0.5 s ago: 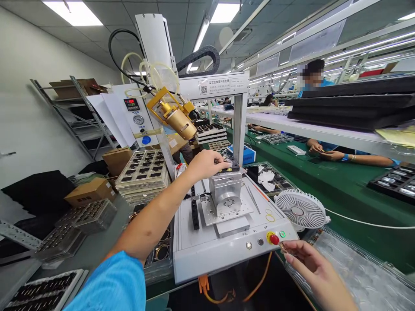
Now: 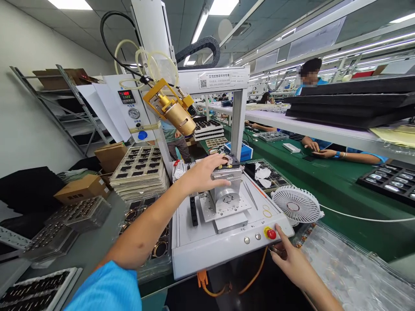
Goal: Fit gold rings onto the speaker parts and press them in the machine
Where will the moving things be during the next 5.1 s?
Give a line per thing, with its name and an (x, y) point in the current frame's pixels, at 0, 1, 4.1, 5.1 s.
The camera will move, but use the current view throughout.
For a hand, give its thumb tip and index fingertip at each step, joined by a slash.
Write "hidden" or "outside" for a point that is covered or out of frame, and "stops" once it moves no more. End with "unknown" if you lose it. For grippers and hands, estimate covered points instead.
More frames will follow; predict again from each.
gold-rimmed oval speaker part: (275, 249) (249, 283) (248, 302) (253, 306)
left hand: (229, 186)/(228, 163) (247, 292)/(248, 271) (253, 309)/(252, 304) outside/(253, 304)
right hand: (273, 250)/(275, 227) outside/(251, 269) unknown

